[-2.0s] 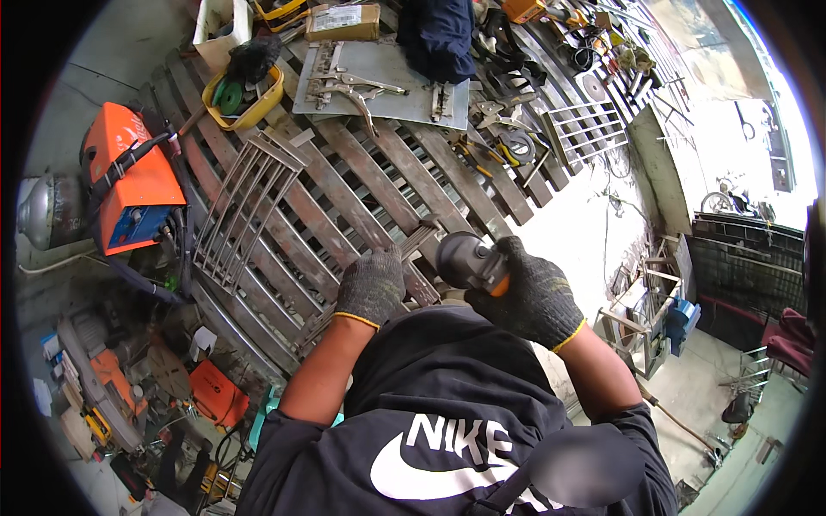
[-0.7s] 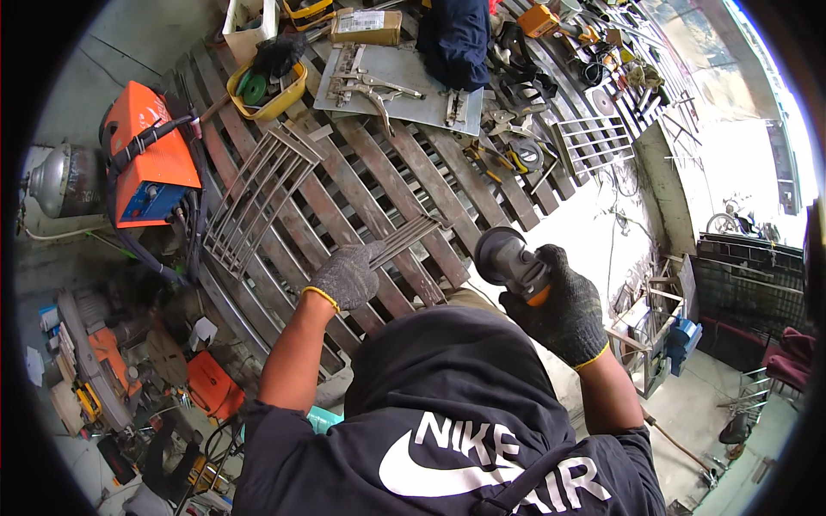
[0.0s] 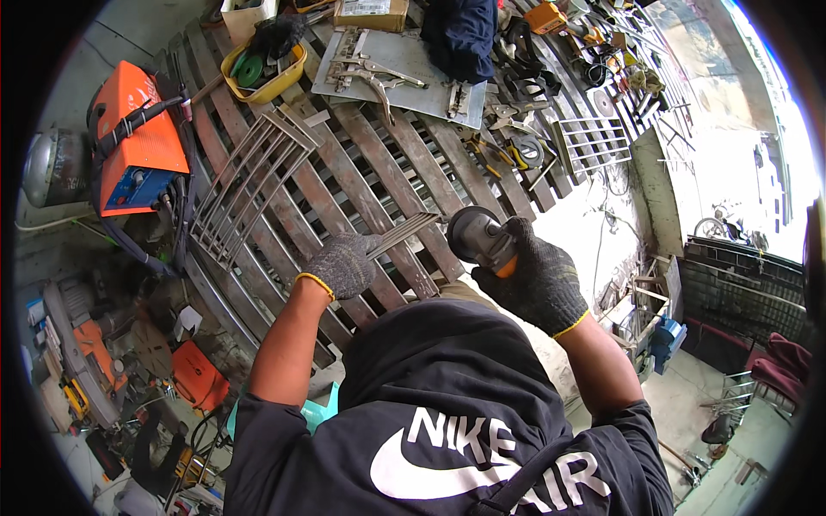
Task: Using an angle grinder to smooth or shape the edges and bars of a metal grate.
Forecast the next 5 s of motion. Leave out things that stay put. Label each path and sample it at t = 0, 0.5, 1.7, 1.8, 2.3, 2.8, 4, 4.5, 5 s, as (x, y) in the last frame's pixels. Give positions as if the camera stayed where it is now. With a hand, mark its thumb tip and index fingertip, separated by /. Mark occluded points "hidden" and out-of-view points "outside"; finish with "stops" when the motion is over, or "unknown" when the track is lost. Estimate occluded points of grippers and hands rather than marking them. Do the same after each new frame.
orange and black angle grinder: (489, 244) (486, 243) (498, 242) (492, 242) (490, 239) (494, 239) (572, 284) (587, 298) (579, 304)
steel bar grate: (372, 249) (372, 248) (374, 249) (373, 248) (373, 248) (375, 248) (333, 229) (244, 191) (245, 186)
left hand: (365, 262)/(375, 239) (369, 259)/(378, 242) (368, 264)/(377, 240) (368, 264)/(377, 240) (368, 263)/(379, 240) (369, 262)/(380, 241) (360, 249)/(335, 222) (277, 205)/(247, 171) (386, 247)/(377, 228)
right hand: (482, 275)/(509, 224) (479, 272)/(504, 227) (489, 273)/(515, 221) (484, 273)/(510, 223) (479, 271)/(505, 221) (481, 270)/(509, 220) (553, 289)/(580, 272) (571, 301)/(594, 289) (572, 301)/(592, 291)

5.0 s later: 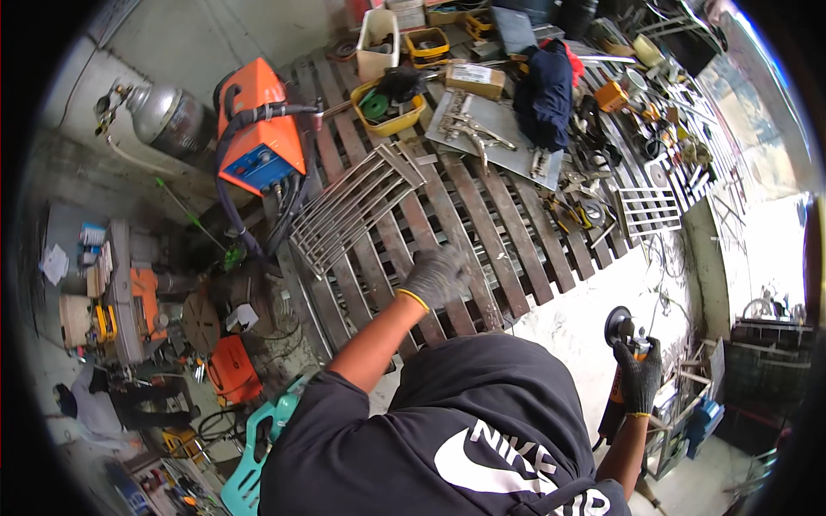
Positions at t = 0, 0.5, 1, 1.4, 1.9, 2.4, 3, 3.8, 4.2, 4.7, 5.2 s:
orange and black angle grinder: (625, 351) (646, 349) (680, 345) (691, 352) (694, 333) (686, 309) (629, 322) (534, 316) (513, 321) (496, 326) (496, 325)
steel bar grate: (648, 210) (648, 210) (648, 210) (648, 207) (661, 230) (504, 267) (471, 252) stops
left hand: (466, 277)/(461, 261) (472, 279)/(472, 247) (614, 261)/(624, 219) (631, 233)/(638, 190) (628, 259)/(650, 212) (493, 272)/(499, 267) (469, 246)/(430, 218) (480, 242)/(449, 234) stops
right hand: (619, 346)/(638, 340) (649, 328)/(653, 329) (690, 334)/(680, 331) (700, 346)/(690, 337) (705, 325)/(693, 320) (695, 296)/(685, 296) (621, 326)/(626, 308) (530, 336)/(540, 298) (511, 341)/(520, 303) (490, 343)/(503, 311) (493, 343)/(505, 309)

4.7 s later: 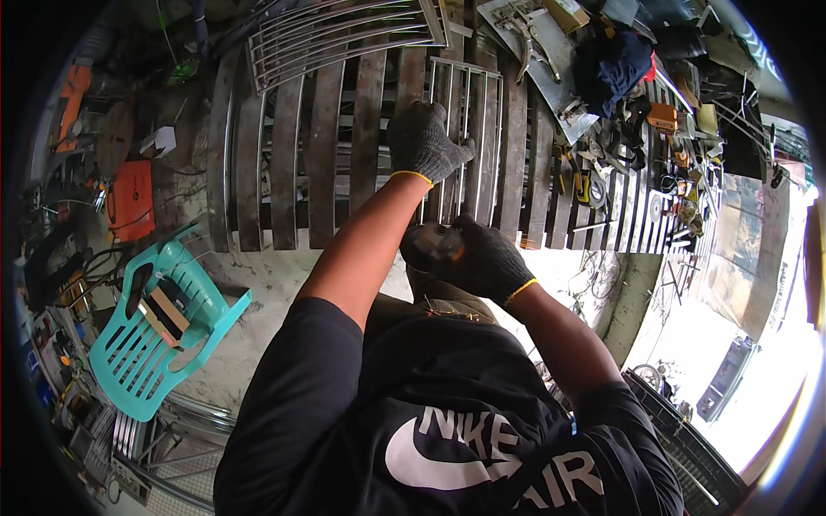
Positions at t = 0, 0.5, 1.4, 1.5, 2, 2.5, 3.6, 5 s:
orange and black angle grinder: (441, 246) (443, 245) (494, 249) (497, 247) (526, 257) (511, 261) (494, 254) (468, 252)
left hand: (470, 144)/(439, 127) (468, 142)/(438, 124) (467, 143)/(436, 122) (467, 143)/(437, 123) (460, 137)/(439, 111) (450, 136)/(423, 121) (463, 141)/(435, 123) (465, 141)/(436, 123)
right hand: (428, 264)/(456, 233) (432, 265)/(459, 231) (485, 262)/(508, 239) (490, 263)/(512, 238) (515, 260)/(528, 250) (499, 277)/(524, 250) (483, 272)/(511, 246) (457, 269)/(486, 238)

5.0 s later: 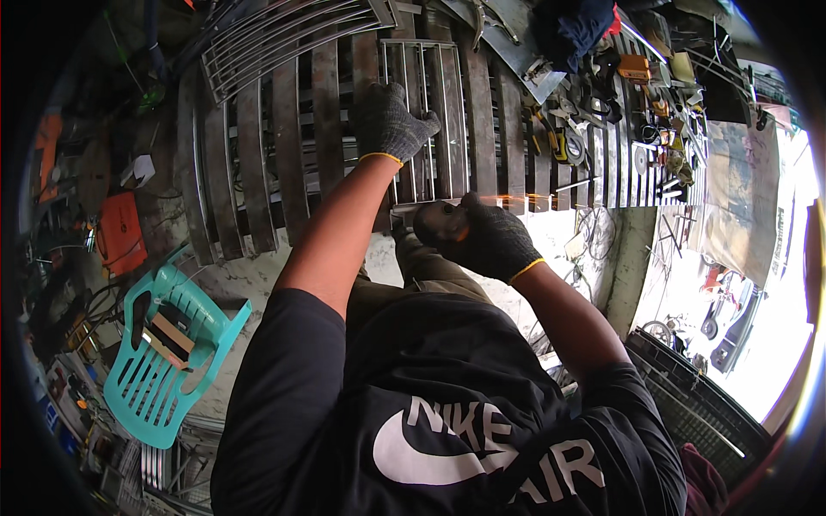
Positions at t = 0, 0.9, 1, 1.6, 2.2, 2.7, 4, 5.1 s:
orange and black angle grinder: (448, 226) (499, 220) (501, 220) (449, 222) (434, 220) (475, 216) (421, 224) (495, 227)
right hand: (438, 244)/(464, 209) (486, 234)/(513, 206) (488, 236)/(518, 210) (433, 238)/(467, 206) (423, 238)/(452, 207) (462, 231)/(495, 206) (410, 250)/(437, 208) (486, 248)/(511, 214)

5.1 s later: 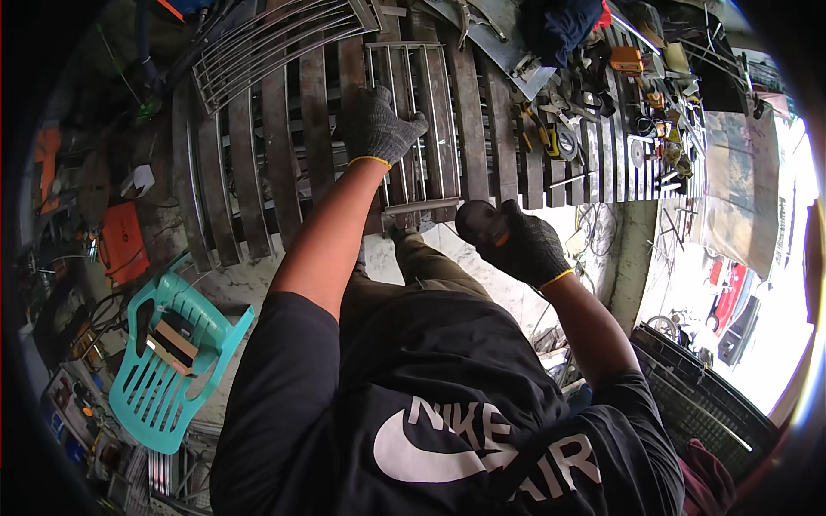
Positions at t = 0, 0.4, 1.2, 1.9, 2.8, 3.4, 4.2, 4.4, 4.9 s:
orange and black angle grinder: (488, 226) (481, 221) (429, 225) (417, 227) (463, 219) (499, 218) (475, 220) (456, 222) (424, 227)
right hand: (479, 248)/(504, 213) (470, 241)/(496, 205) (424, 248)/(447, 209) (415, 250)/(435, 208) (456, 239)/(481, 205) (489, 239)/(512, 206) (469, 240)/(490, 204) (450, 242)/(472, 208) (419, 254)/(433, 209)

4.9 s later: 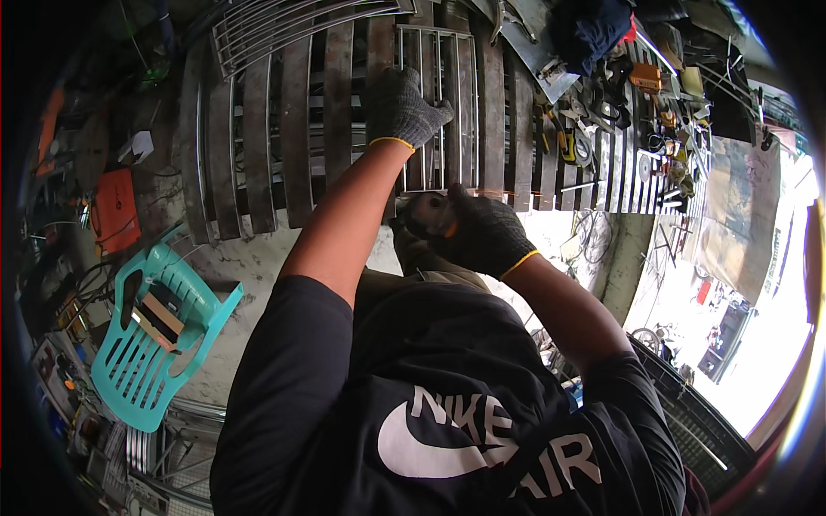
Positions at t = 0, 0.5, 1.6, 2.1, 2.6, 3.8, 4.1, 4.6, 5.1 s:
orange and black angle grinder: (438, 217) (424, 216) (481, 212) (507, 217) (494, 218) (500, 218) (494, 216) (439, 218) (444, 218)
right hand: (430, 243)/(448, 200) (428, 240)/(440, 198) (479, 232)/(500, 200) (499, 236)/(524, 204) (486, 239)/(510, 207) (492, 235)/(516, 201) (482, 237)/(508, 204) (433, 241)/(454, 198) (443, 243)/(462, 202)

